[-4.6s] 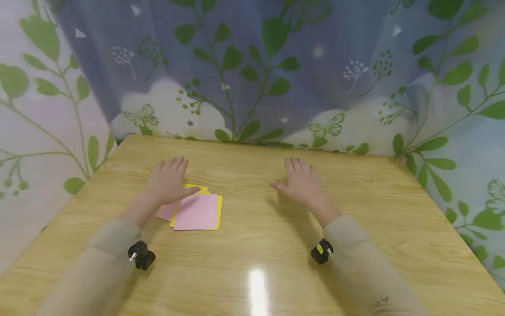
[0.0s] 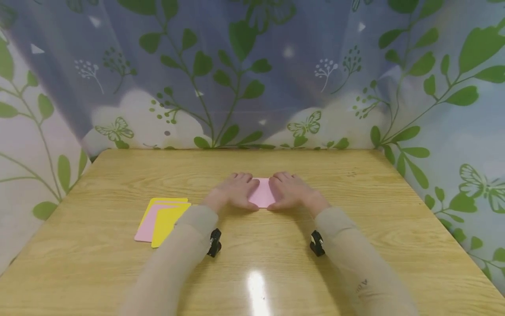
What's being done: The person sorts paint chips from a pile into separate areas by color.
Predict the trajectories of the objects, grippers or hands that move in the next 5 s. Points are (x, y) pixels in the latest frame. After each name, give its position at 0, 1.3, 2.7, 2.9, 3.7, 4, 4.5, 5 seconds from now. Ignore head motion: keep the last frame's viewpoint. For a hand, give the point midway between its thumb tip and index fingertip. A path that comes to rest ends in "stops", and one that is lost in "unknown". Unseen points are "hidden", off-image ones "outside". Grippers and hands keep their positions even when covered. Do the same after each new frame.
yellow paint chip: (167, 223) (167, 223) (171, 230) (170, 231) (167, 230) (167, 224) (185, 220) (240, 226)
left hand: (258, 193) (187, 207) (175, 220) (176, 225) (177, 224) (176, 220) (192, 219) (239, 224)
right hand: (268, 191) (213, 201) (195, 220) (195, 221) (193, 221) (192, 220) (210, 216) (256, 224)

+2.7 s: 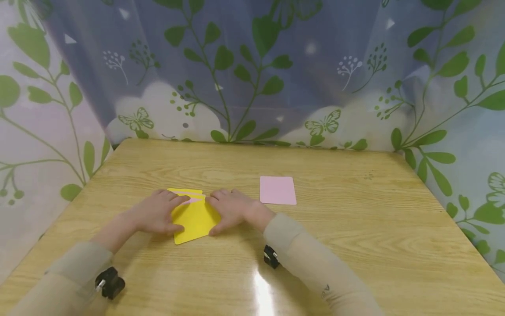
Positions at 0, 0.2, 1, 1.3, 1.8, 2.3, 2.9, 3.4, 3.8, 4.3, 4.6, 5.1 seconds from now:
yellow paint chip: (194, 219) (193, 220) (190, 219) (190, 213) (208, 210) (261, 220) (283, 227) (281, 223) (279, 220) (271, 221) stops
left hand: (191, 211) (192, 216) (193, 215) (192, 211) (208, 211) (253, 219) (270, 226) (269, 222) (268, 218) (251, 207) (224, 203) (194, 212)
right hand: (210, 212) (209, 213) (208, 213) (207, 212) (224, 209) (270, 220) (285, 227) (284, 222) (282, 218) (273, 212) (256, 205) (225, 203)

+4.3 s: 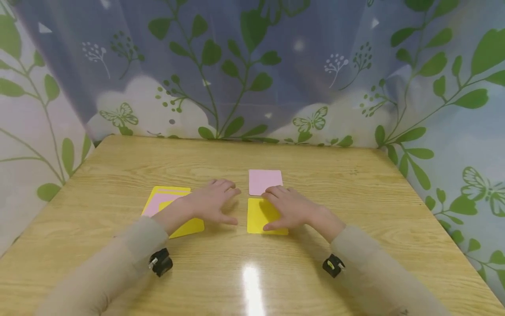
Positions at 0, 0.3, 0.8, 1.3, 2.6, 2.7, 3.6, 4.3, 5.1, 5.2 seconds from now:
yellow paint chip: (186, 223) (186, 223) (186, 223) (169, 218) (181, 210) (184, 209) (228, 206) (219, 207) (192, 214) (192, 214)
left hand: (240, 204) (212, 201) (182, 210) (176, 217) (183, 210) (186, 209) (224, 206) (213, 207) (191, 213) (192, 213)
right hand: (263, 208) (246, 202) (214, 201) (196, 211) (198, 207) (201, 207) (239, 207) (228, 207) (204, 214) (204, 214)

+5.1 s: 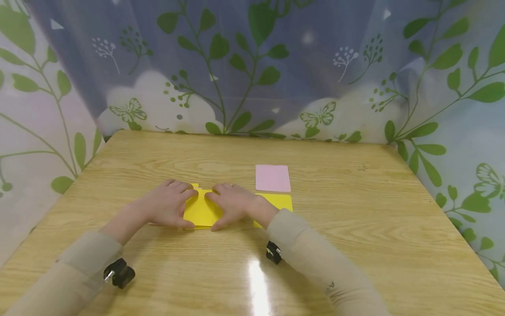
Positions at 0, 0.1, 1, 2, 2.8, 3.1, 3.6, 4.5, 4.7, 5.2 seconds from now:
yellow paint chip: (200, 208) (201, 208) (243, 202) (277, 211) (272, 212) stops
yellow paint chip: (201, 228) (201, 228) (201, 228) (201, 228) (201, 228) (201, 228) (196, 210) (199, 211) (199, 211) (202, 207)
left hand: (199, 207) (199, 207) (237, 203) (265, 210) (247, 201) (220, 202) (198, 210) stops
right hand: (211, 209) (212, 209) (249, 205) (277, 210) (264, 202) (241, 201) (217, 208) (214, 209) unknown

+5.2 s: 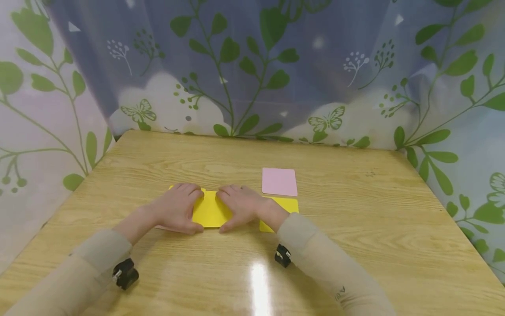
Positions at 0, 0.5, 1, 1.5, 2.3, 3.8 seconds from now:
yellow paint chip: (211, 209) (224, 201) (258, 191) (282, 202) (284, 216) (279, 216)
left hand: (206, 209) (217, 201) (247, 193) (268, 201) (270, 216) (207, 201)
right hand: (220, 208) (232, 200) (262, 192) (283, 202) (284, 215) (230, 200)

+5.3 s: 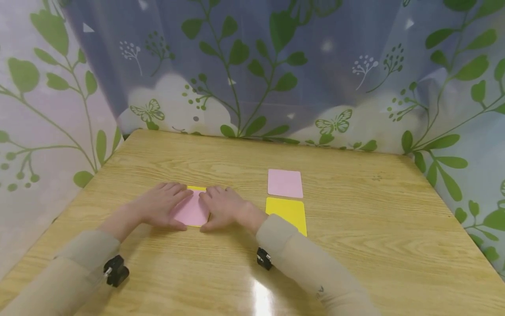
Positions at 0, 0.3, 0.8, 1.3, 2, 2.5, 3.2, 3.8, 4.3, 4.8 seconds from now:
pink paint chip: (189, 209) (190, 208) (191, 209) (194, 204) (222, 195) (249, 190) (274, 184) (289, 180) stops
left hand: (194, 206) (193, 205) (195, 205) (197, 200) (222, 194) (244, 190) (265, 186) (283, 180) stops
right hand: (204, 208) (203, 207) (202, 207) (203, 203) (229, 195) (253, 191) (276, 186) (287, 181) stops

